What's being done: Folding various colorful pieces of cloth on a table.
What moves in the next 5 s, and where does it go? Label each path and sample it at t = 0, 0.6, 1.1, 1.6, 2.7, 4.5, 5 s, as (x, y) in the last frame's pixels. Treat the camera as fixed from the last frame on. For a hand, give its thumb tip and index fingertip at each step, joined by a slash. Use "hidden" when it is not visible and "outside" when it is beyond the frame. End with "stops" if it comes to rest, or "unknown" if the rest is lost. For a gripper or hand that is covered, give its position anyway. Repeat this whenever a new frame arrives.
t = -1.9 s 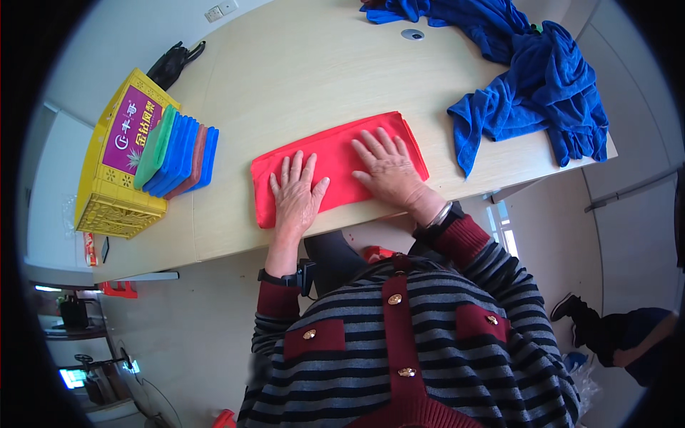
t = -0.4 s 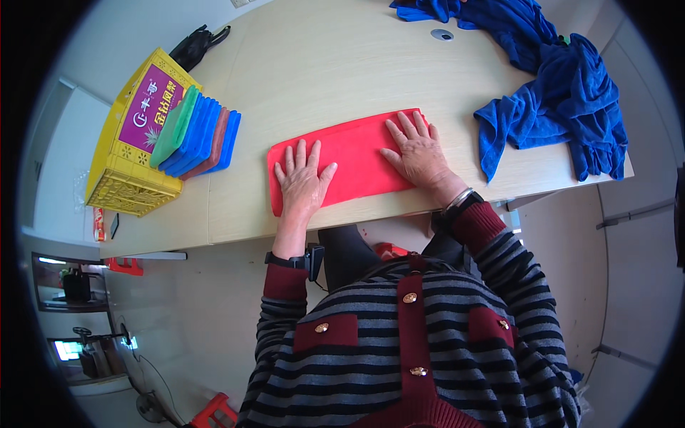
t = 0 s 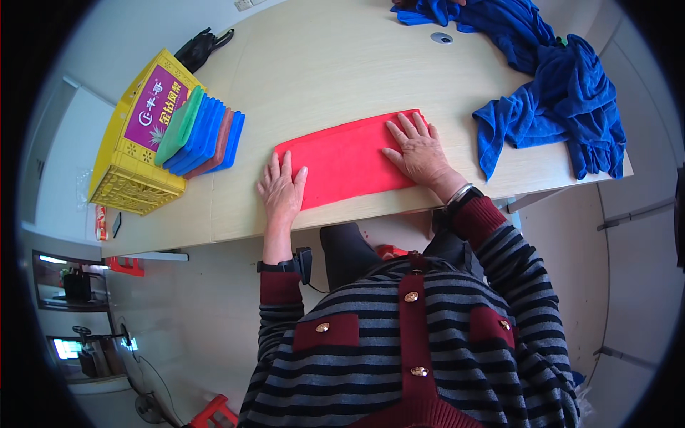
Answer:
red cloth: (355, 160) (355, 160) (355, 160) (355, 160) (355, 160) (355, 160) (360, 173)
left hand: (304, 170)/(285, 152) (338, 172)/(325, 146) (309, 168)/(291, 148) (326, 180)/(308, 155) (319, 189)/(304, 164) (298, 193)/(280, 174) (305, 184)/(294, 181)
right hand: (386, 149)/(393, 120) (363, 163)/(363, 135) (412, 126)/(413, 106) (401, 175)/(401, 143) (395, 173)/(399, 144) (393, 172)/(396, 141) (407, 163)/(408, 136)

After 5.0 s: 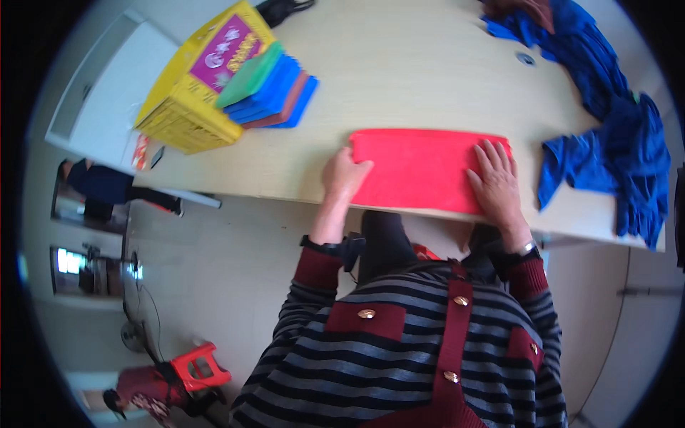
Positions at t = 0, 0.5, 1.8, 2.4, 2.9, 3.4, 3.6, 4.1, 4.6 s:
red cloth: (428, 169) (427, 171) (471, 172) (473, 176) (460, 171) (460, 171) (460, 171) (461, 175) (409, 183)
left hand: (371, 163)/(360, 157) (366, 154)/(368, 149) (489, 153)/(481, 142) (453, 178)/(451, 147) (460, 199)/(453, 149) (465, 184)/(454, 140) (464, 189)/(452, 143) (452, 194)/(439, 154) (388, 207)/(385, 210)
right hand: (475, 174)/(483, 147) (462, 170)/(471, 142) (436, 240)/(433, 208) (447, 249)/(437, 219) (460, 172)/(474, 141) (461, 163)/(472, 136) (462, 165)/(473, 137) (478, 181)/(488, 152) (430, 186)/(433, 154)

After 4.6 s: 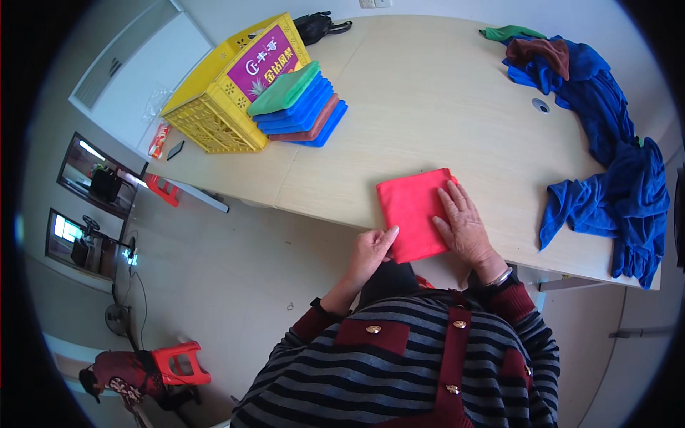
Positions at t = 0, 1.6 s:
red cloth: (418, 214) (281, 85)
left hand: (396, 235)/(392, 237) (245, 93)/(240, 105)
right hand: (438, 218)/(443, 189) (462, 227)/(464, 212)

